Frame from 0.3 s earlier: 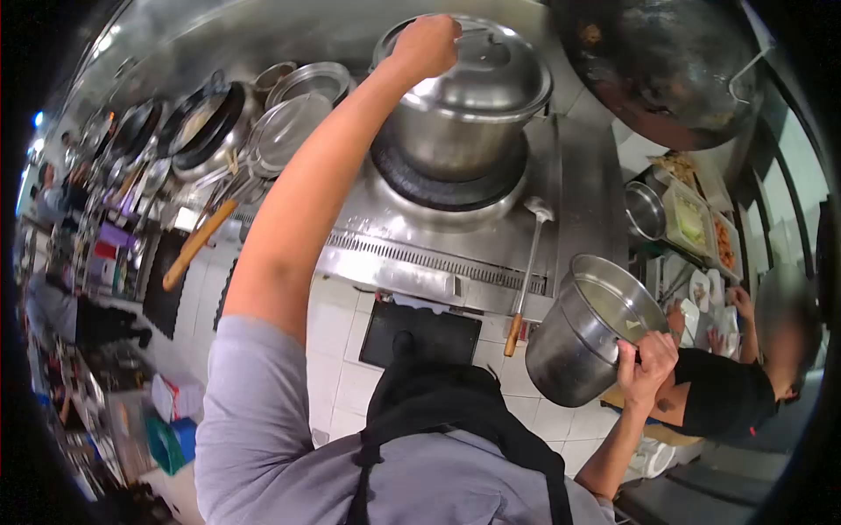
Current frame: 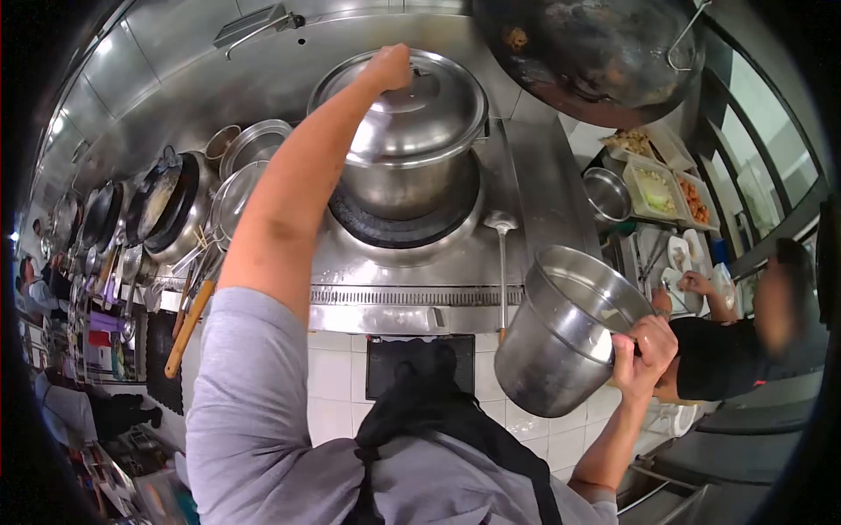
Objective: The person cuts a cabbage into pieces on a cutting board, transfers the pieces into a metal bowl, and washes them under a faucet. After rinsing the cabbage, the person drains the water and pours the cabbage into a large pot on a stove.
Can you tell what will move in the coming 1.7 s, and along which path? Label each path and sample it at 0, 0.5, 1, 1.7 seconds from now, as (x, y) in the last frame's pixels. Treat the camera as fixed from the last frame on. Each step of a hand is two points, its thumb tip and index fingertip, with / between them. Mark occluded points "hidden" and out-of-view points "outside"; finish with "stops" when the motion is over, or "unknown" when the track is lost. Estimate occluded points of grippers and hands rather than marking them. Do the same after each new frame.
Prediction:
large stainless steel pot lid: (399, 104) (242, 127) (236, 276) (270, 246)
deep stainless steel container: (573, 331) (471, 107) (371, 80) (422, 82)
left hand: (402, 70)/(399, 62) (200, 108)/(202, 103) (198, 278)/(196, 269) (228, 244)/(221, 230)
right hand: (610, 330)/(635, 342) (548, 15)/(560, 55) (455, 54)/(449, 72) (546, 35)/(524, 53)

